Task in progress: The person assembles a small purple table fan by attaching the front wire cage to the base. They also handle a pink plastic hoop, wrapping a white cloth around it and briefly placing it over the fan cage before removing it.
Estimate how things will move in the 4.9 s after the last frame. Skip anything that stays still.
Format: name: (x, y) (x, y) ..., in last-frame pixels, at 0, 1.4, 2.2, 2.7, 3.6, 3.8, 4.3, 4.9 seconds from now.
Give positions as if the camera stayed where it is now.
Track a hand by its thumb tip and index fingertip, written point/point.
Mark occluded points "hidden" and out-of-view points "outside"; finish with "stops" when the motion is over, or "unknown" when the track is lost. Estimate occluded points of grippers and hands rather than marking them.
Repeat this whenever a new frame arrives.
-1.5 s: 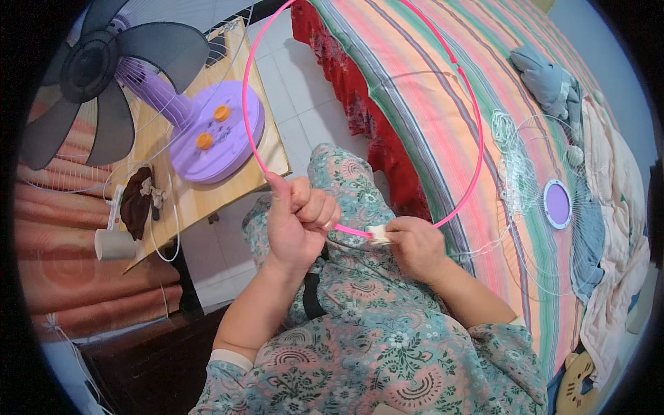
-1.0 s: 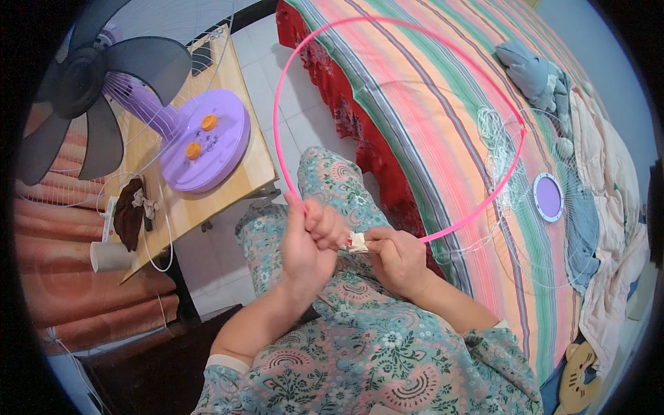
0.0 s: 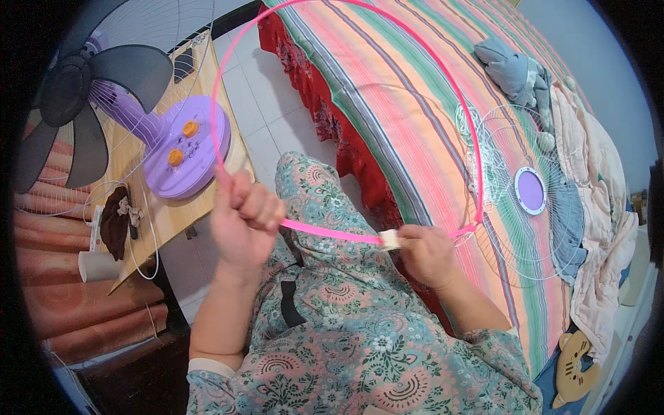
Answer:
pink plastic hoop: (348, 119) (344, 116) (367, 124) (375, 126) (337, 111) (332, 100) (341, 106) (338, 106)
small crumpled tissue: (389, 240) (426, 198) (353, 242) (353, 204) (357, 234) (425, 194) (410, 196) (322, 244)
left hand: (209, 168)/(233, 205) (264, 172)/(290, 209) (265, 132)/(282, 138) (303, 176)/(332, 175) (231, 178)/(241, 212) (213, 194)/(231, 237) (219, 188)/(234, 224) (225, 218)/(254, 252)
right hand: (402, 242)/(405, 239) (431, 210)/(427, 209) (370, 245)/(364, 235) (356, 219)/(356, 206) (363, 232)/(362, 223) (425, 197)/(407, 180) (421, 189)/(393, 185) (335, 255)/(325, 235)

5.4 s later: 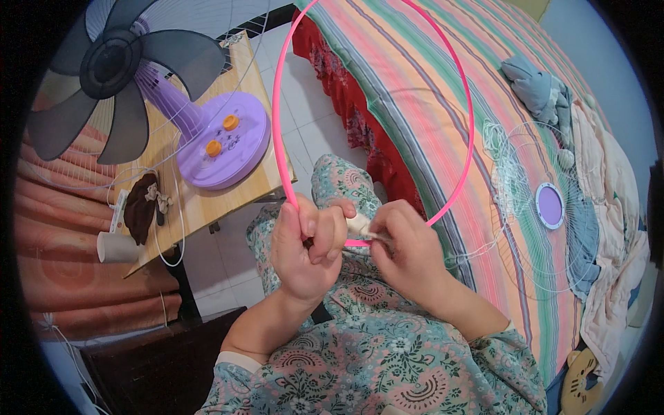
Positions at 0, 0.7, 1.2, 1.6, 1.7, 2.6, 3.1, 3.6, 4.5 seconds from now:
pink plastic hoop: (373, 114) (361, 117) (374, 118) (412, 121) (401, 129) (423, 102) (428, 102) (473, 122) (413, 85)
small crumpled tissue: (360, 226) (345, 267) (401, 261) (377, 256) (399, 253) (446, 249) (436, 242) (412, 237) (469, 236)
left hand: (278, 200)/(303, 231) (271, 213)/(300, 239) (235, 169)/(248, 189) (312, 190)/(336, 227) (268, 167)/(289, 213) (253, 127)/(278, 146) (279, 131)/(299, 164) (357, 180)/(379, 226) (244, 121)/(263, 148)
right hand: (380, 240)/(380, 230) (358, 261)/(354, 241) (410, 258)/(411, 252) (392, 252)/(396, 247) (411, 251)/(416, 248) (454, 248)/(459, 248) (449, 243)/(451, 240) (425, 239)/(429, 240) (475, 236)/(477, 235)

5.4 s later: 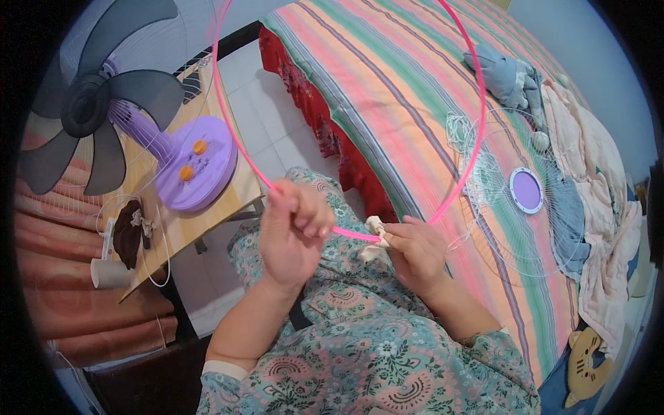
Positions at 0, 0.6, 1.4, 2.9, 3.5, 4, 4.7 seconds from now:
pink plastic hoop: (349, 109) (273, 120) (342, 102) (338, 133) (340, 133) (317, 189) (307, 191)
small crumpled tissue: (373, 237) (442, 220) (390, 219) (384, 241) hidden hidden hidden
left hand: (258, 182)/(288, 216) (237, 195)/(255, 225) (247, 193)/(263, 227) (305, 192)/(317, 201) (280, 197)/(289, 201) (232, 240)/(235, 229) (115, 263)/(101, 289)
right hand: (385, 242)/(389, 238) (449, 218)/(446, 209) (396, 218)/(383, 206) (409, 233)/(406, 235) (358, 247)/(353, 236) (308, 265)/(296, 253) (303, 252)/(292, 244)

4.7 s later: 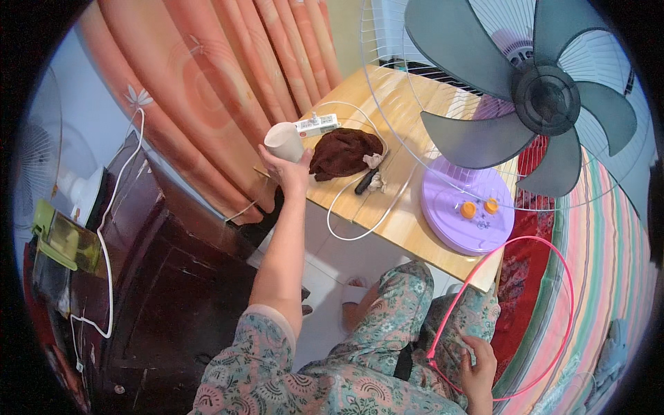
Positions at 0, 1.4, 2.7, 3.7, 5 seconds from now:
pink plastic hoop: (503, 319) (506, 326) (506, 326) (515, 330) (540, 313)
toilet paper roll: (284, 144) (414, 283) (88, 197) hidden hidden
cream sheet of toilet paper: hidden (457, 290) (415, 307) (500, 374) (498, 376)
left hand: (305, 152)/(264, 146) (387, 262)/(419, 260) (113, 187)/(62, 194) (449, 345)/(448, 351) (511, 330)/(508, 332)
right hand: (465, 351)/(467, 340) (478, 298)/(462, 278) (444, 288)/(426, 274) (515, 384)/(516, 371) (507, 358)/(504, 354)

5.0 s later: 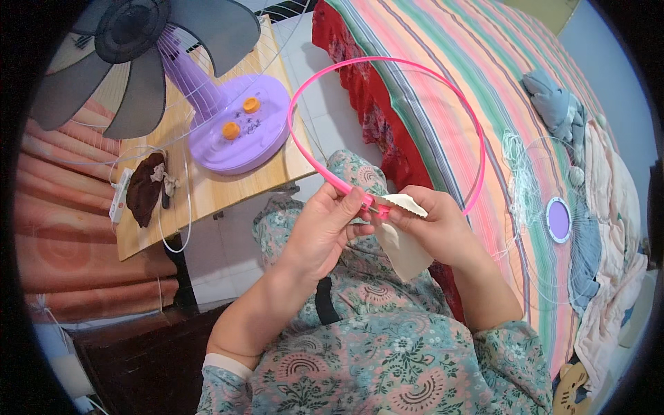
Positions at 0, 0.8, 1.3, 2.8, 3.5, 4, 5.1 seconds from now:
pink plastic hoop: (386, 138) (393, 133) (409, 138) (429, 109) (440, 88) (413, 74) (609, 166)
cream sheet of toilet paper: (403, 237) (402, 225) (404, 221) (495, 193) (430, 199) (515, 145) (518, 174)
left hand: (352, 187)/(360, 189) (353, 182)/(361, 184) (344, 175)/(356, 179) (337, 178)/(332, 162) (361, 203)/(353, 188) (342, 190)/(336, 173) (448, 188)/(461, 181)
right hand: (388, 214)/(386, 209) (382, 211)/(401, 208) (394, 213)/(400, 205) (497, 186)/(489, 182) (414, 209)/(406, 190) (494, 159)/(504, 141) (570, 287)/(569, 281)

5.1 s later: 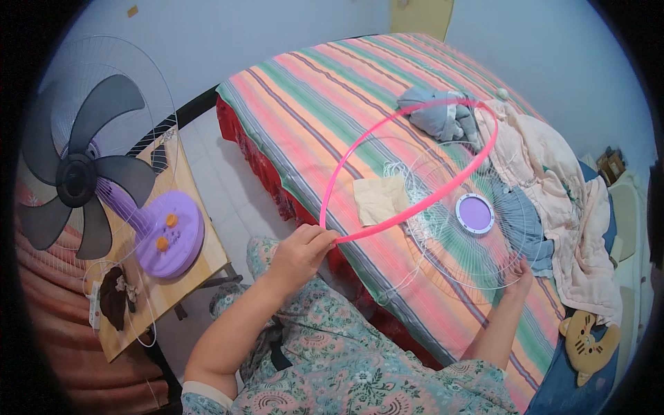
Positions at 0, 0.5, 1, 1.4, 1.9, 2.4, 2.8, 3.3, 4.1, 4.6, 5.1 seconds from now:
pink plastic hoop: (408, 169) (412, 181) (387, 192) stops
front wire fan cage with purple cap: (474, 215) (586, 212) (491, 134) (318, 168) (139, 279) (74, 245) (68, 194) (77, 184) (81, 189) stops
left hand: (327, 243)/(334, 234) (347, 247)/(360, 240) (347, 231)/(345, 200) (247, 302)/(255, 292) (94, 346)/(99, 340) unknown
right hand: (522, 260)/(521, 255) (590, 284)/(593, 281) (550, 233)/(554, 212) (486, 176)/(471, 139) (331, 77)/(299, 66) (193, 103)/(199, 80) (184, 63)/(188, 54) (181, 64)/(181, 58) (176, 75)/(180, 66) stops

